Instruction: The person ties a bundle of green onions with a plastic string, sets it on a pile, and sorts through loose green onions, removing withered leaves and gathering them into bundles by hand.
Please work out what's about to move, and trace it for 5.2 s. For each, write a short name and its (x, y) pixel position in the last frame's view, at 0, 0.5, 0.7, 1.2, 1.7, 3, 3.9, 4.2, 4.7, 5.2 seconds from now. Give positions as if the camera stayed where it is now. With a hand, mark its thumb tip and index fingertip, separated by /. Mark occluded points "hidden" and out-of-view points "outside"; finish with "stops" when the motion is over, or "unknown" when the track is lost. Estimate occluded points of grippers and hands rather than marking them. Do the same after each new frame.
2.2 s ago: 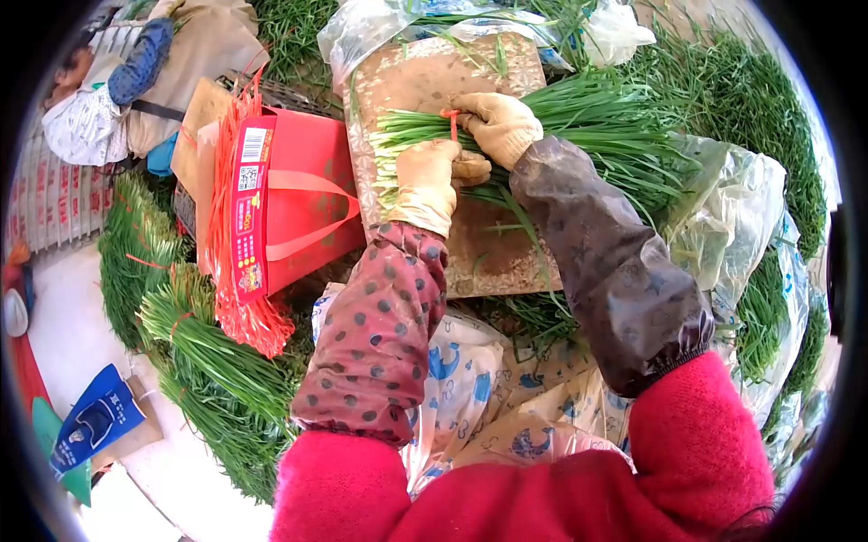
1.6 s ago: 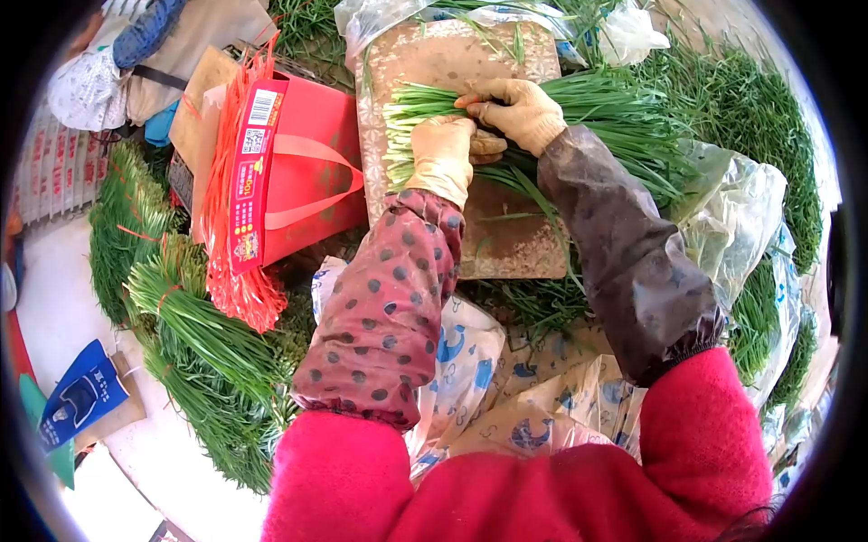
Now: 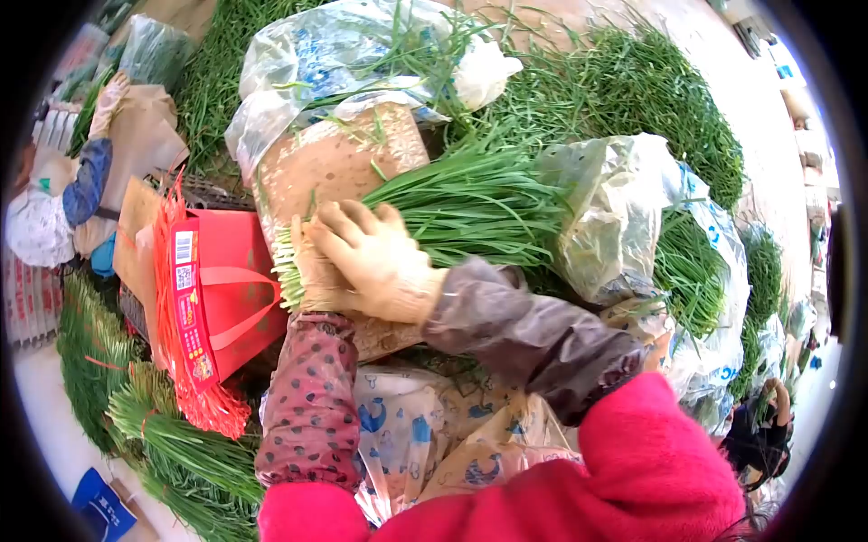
large bundle of green onions: (434, 220) (389, 238) (374, 234) (357, 264) (382, 225) (417, 204) (420, 218) (405, 240) (408, 331) outside
red plastic string: hidden (341, 272) (345, 271) (356, 270) hidden (357, 258) (384, 262) (378, 272) (382, 339) outside
left hand: (301, 223)/(324, 205) (333, 236)/(333, 225) (309, 248)/(312, 240) (349, 265)/(350, 259) (350, 236)/(347, 230) (376, 280)/(346, 234) (381, 297)/(343, 225) (337, 352)/(274, 300) (441, 350)/(404, 313) outside/(160, 541)
right hand: (348, 285)/(322, 223) (477, 237)/(463, 186) (486, 207)/(460, 160) (302, 261)/(297, 252) (481, 256)/(466, 228) (328, 251)/(328, 245) (412, 372)/(395, 345) (413, 268)/(354, 223) (462, 348)/(452, 309) (467, 418)/(438, 393)

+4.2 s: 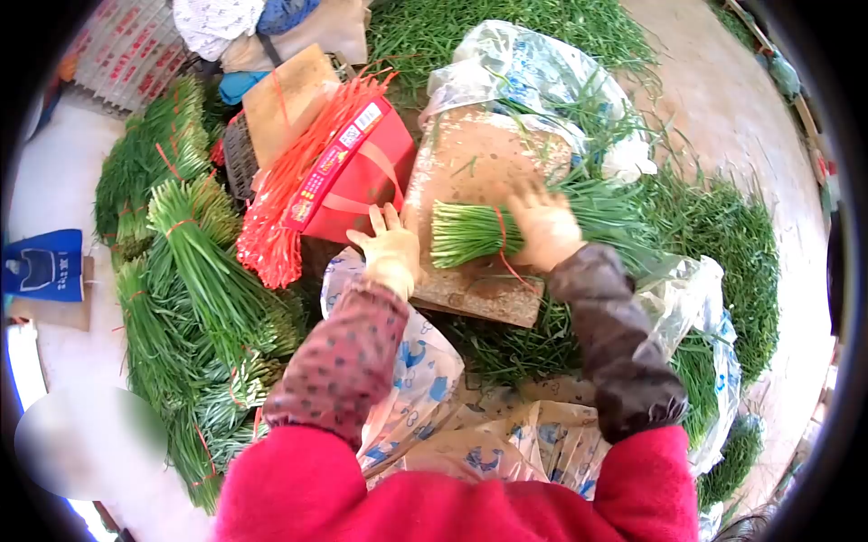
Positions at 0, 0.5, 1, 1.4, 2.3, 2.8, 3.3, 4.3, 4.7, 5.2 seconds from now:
large bundle of green onions: (536, 228) (497, 292) (133, 428) (85, 381) hidden hidden hidden hidden hidden hidden
red plastic string: (503, 237) (471, 289) (135, 307) (68, 331) hidden hidden hidden hidden hidden hidden
small bunch of green onions: hidden hidden hidden hidden hidden hidden hidden (720, 395) (726, 397) (789, 407)
clear plastic bag with blue print holding loose green onions: (685, 346) (685, 346) (685, 346) (685, 346) (685, 346) (694, 403) (694, 391) stops
left hand: (425, 276)/(409, 205) (523, 311)/(502, 277) (204, 345)/(174, 278) (94, 357)/(73, 332) (218, 300)/(200, 284) (310, 242)/(312, 209) (670, 385)/(692, 364) (715, 415)/(732, 388) (718, 418)/(720, 386) (603, 412)/(632, 371)
right hand: (526, 250)/(512, 193) (526, 327)/(542, 290) (511, 373)/(515, 331) (591, 383)/(594, 363) (637, 456)/(654, 439) (680, 482)/(690, 477) (683, 451)/(711, 416) (726, 444)/(764, 432) (722, 412)/(749, 393) unknown

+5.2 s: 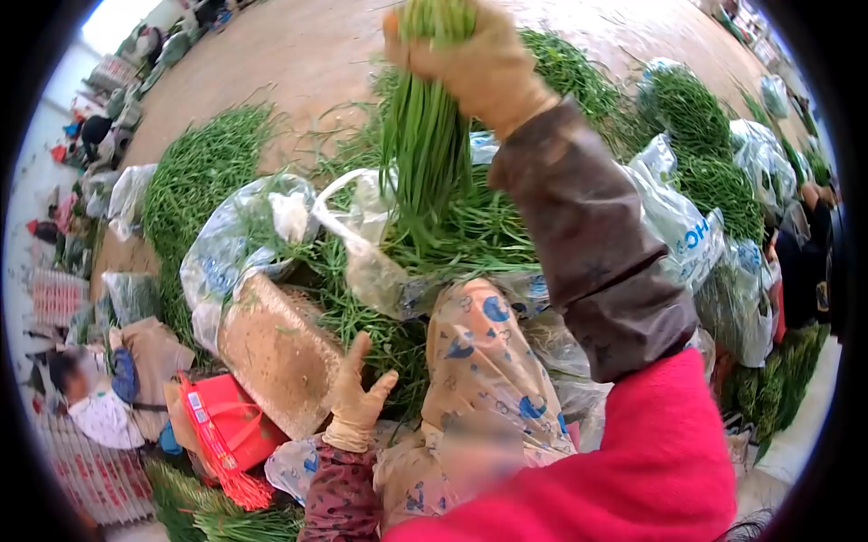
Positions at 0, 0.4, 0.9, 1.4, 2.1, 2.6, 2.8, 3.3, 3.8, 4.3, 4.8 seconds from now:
small bunch of green onions: (429, 102) (268, 206) (262, 435) (249, 427) (236, 386) (231, 362) (293, 420) (287, 468) (347, 490) (341, 494) (334, 489)
left hand: (393, 375)/(363, 335) (393, 478)/(413, 403) (240, 423)/(251, 393) (256, 430)/(250, 401) (234, 376)/(245, 354) (313, 467)/(320, 426) (316, 445)/(328, 408) (285, 470)/(298, 438) (370, 526)/(371, 492) (372, 532)/(353, 496) (365, 519)/(314, 483)
right hand: (387, 62)/(410, 18) (221, 149)/(254, 72) (269, 442)/(255, 409) (291, 432)/(253, 364) (232, 403)/(225, 379) (233, 380)/(223, 367) (250, 420)/(236, 406) (342, 498)/(309, 477) (332, 364)/(322, 359) (384, 265)/(372, 263) (334, 467)/(331, 443)

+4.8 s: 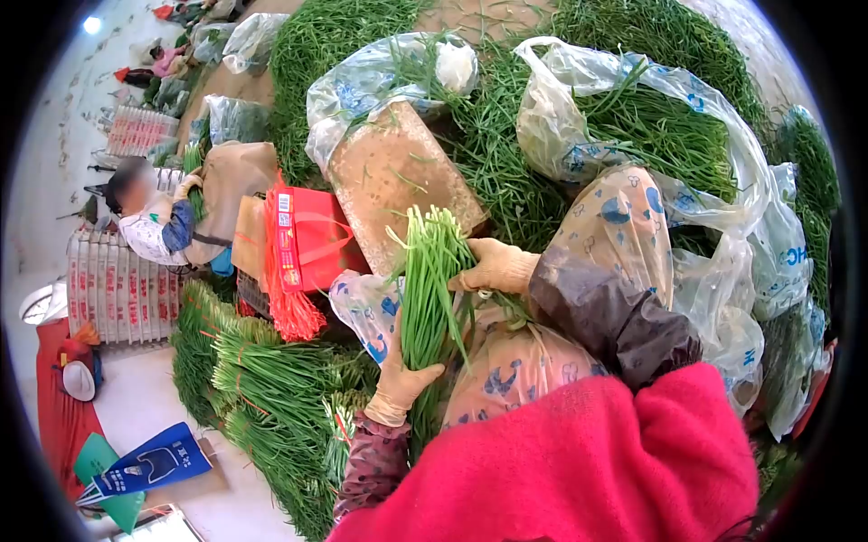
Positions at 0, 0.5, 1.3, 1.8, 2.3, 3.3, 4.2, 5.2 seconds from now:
left hand: (441, 370)/(403, 309) (429, 369)/(409, 317) (407, 372)/(405, 318) (398, 365)/(406, 312) (405, 359)/(416, 308) (422, 370)/(405, 334) (447, 375)/(442, 337) (436, 387)/(444, 353)
right hand: (453, 284)/(451, 263) (521, 190)/(515, 186) (503, 199)/(497, 199) (466, 262)/(459, 266) (447, 301)/(434, 282) (421, 227)/(417, 201) (439, 264)/(448, 240) (411, 239)/(412, 227)

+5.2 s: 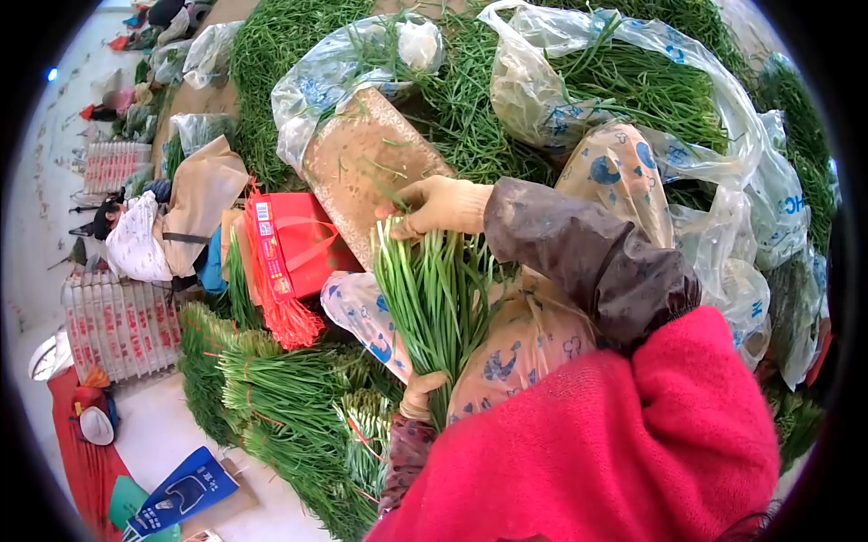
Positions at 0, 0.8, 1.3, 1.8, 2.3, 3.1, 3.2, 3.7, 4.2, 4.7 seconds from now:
small bunch of green onions: (434, 318) (421, 315) (416, 318) (412, 322) (403, 321) (432, 307) (442, 310) (423, 328) (430, 348) (431, 343)
left hand: (442, 380)/(446, 342) (426, 381)/(437, 346) (417, 379)/(436, 354) (414, 378)/(438, 363) (407, 378)/(428, 350) (457, 379)/(462, 316) (455, 378)/(457, 314) (425, 329)/(389, 272) (402, 324)/(403, 298) (413, 321)/(424, 315)
right hand: (393, 232)/(394, 219) (447, 286)/(470, 272) (481, 141)/(491, 123) (435, 231)/(445, 226) (468, 325)/(448, 301) (451, 247)/(388, 213) (460, 245)/(403, 225) (443, 250)/(405, 233) (454, 259)/(442, 234) (457, 257)/(440, 235)

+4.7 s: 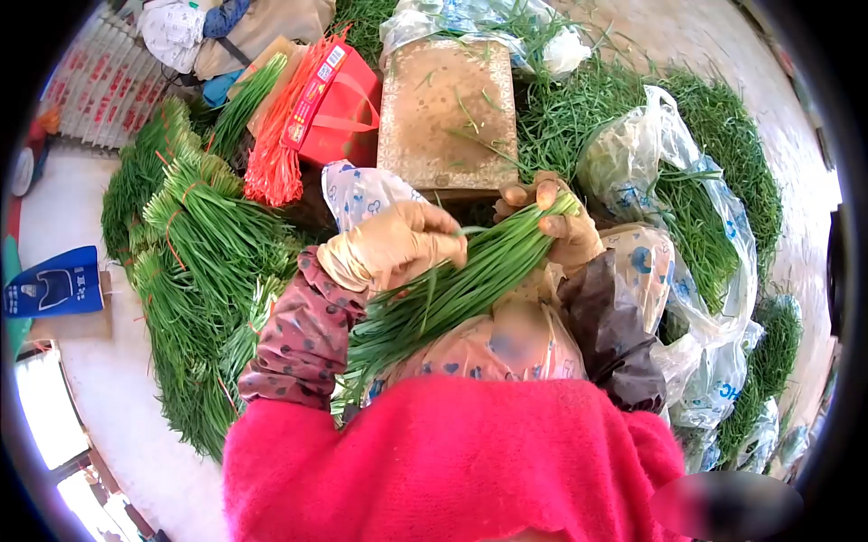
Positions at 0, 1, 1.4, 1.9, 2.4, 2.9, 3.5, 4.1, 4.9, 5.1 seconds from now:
small bunch of green onions: (461, 282) (559, 136) (545, 156) (522, 136) (437, 173) (563, 129) (533, 161) (519, 179) (527, 172) (530, 177)
red plastic string: hidden hidden hidden hidden hidden hidden (247, 186) (250, 183) (404, 111) (446, 99)
left hand: (460, 250)/(464, 253) (520, 274)/(559, 248) (480, 175)/(513, 169) (499, 239)/(507, 249) (300, 227)/(326, 214) (252, 220)/(251, 216) (252, 193)/(250, 193) (255, 191)/(255, 184) (326, 65)/(333, 64) (438, 60)/(437, 60)
right hand: (550, 227)/(546, 199) (575, 104)/(588, 72) (504, 342)/(481, 322) (489, 250)/(456, 223) (446, 196)/(440, 147) (551, 126)/(560, 125) (518, 163)/(522, 148) (505, 186)/(513, 166) (507, 172)/(519, 161) (512, 181)/(523, 168)

